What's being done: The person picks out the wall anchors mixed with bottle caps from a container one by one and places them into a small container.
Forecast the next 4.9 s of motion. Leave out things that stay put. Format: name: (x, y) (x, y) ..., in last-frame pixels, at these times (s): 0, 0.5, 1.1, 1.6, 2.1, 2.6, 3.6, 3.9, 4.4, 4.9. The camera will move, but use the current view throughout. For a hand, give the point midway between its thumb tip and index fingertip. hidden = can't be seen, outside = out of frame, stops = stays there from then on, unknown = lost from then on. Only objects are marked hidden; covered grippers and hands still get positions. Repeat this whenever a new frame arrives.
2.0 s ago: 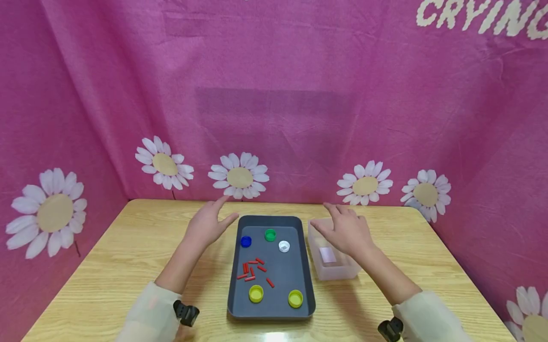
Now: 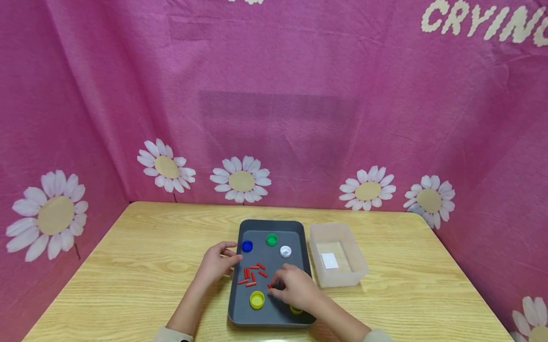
red wall anchor: (271, 287) (269, 288) (273, 277) (284, 257) (305, 238) (318, 232) (318, 231) (318, 234) (320, 249) (320, 249)
right hand: (274, 284) (275, 285) (276, 273) (289, 257) (308, 239) (322, 234) (321, 232) (322, 234) (321, 233) (324, 230)

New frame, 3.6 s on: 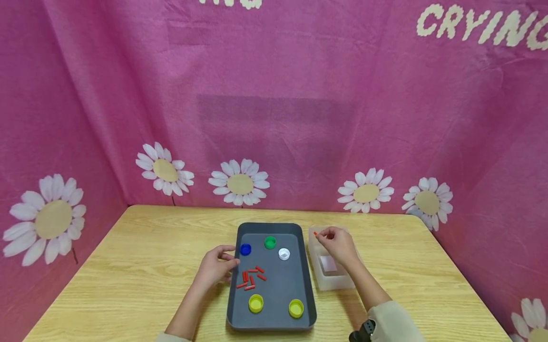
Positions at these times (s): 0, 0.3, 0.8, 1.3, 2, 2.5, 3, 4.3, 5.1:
red wall anchor: (317, 234) (317, 236) (320, 252) stops
red wall anchor: (262, 277) (262, 277) (262, 277) (262, 277) (262, 277) (262, 277) (262, 277) (261, 278) (271, 263)
right hand: (320, 234) (320, 236) (320, 235) (323, 232) (308, 233) (293, 243) (279, 256) (268, 275) (278, 261)

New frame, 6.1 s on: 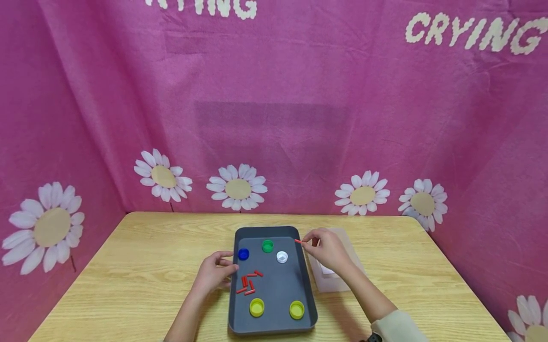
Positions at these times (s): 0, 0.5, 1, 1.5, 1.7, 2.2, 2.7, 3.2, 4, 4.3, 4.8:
red wall anchor: (299, 241) (314, 241) (322, 240) (319, 240) (319, 241) (328, 255) stops
right hand: (305, 241) (319, 240) (327, 240) (324, 240) (324, 241) (323, 239) (310, 238) (296, 240) (273, 259) (268, 268) (265, 271)

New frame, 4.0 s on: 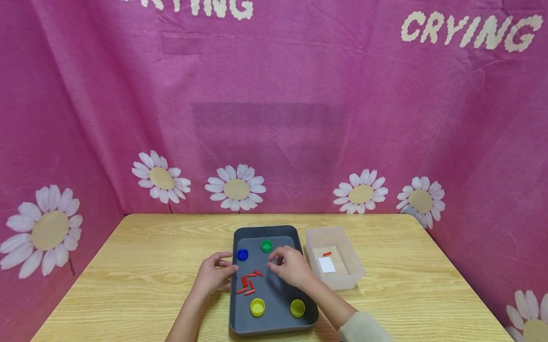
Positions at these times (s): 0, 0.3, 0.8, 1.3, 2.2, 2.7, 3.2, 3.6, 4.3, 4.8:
red wall anchor: (259, 273) (259, 273) (257, 272) (257, 272) (269, 259) (281, 250) (299, 245) (312, 242) (318, 243) (316, 241)
right hand: (272, 259) (267, 268) (265, 271) (266, 270) (277, 257) (289, 251) (305, 244) (318, 242) (324, 243) (322, 241)

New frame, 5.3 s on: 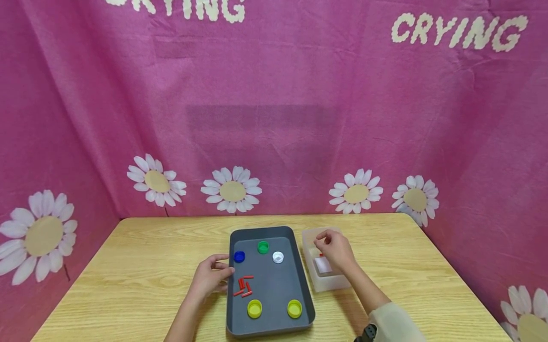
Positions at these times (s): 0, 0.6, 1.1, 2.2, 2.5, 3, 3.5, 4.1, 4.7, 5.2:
red wall anchor: (248, 277) (248, 277) (248, 277) (248, 277) (248, 277) (248, 277) (248, 277) (248, 278) (251, 275) (256, 268)
right hand: (318, 238) (306, 238) (293, 241) (265, 258) (261, 263) (256, 271) (255, 273) (256, 274) (257, 273) (263, 265)

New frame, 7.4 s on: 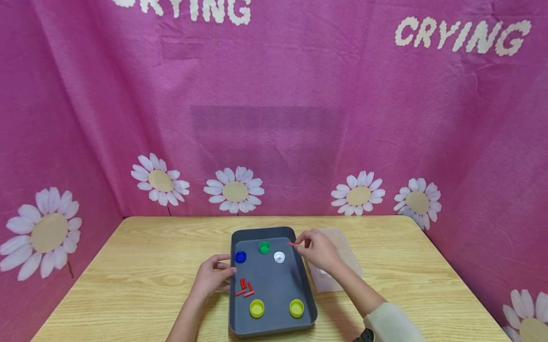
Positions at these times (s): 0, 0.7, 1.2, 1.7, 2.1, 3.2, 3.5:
red wall anchor: (293, 244) (311, 241) (314, 241) (315, 242) (315, 240) (314, 254) (314, 254)
right hand: (299, 243) (316, 241) (319, 241) (319, 242) (319, 240) (315, 238) (307, 239)

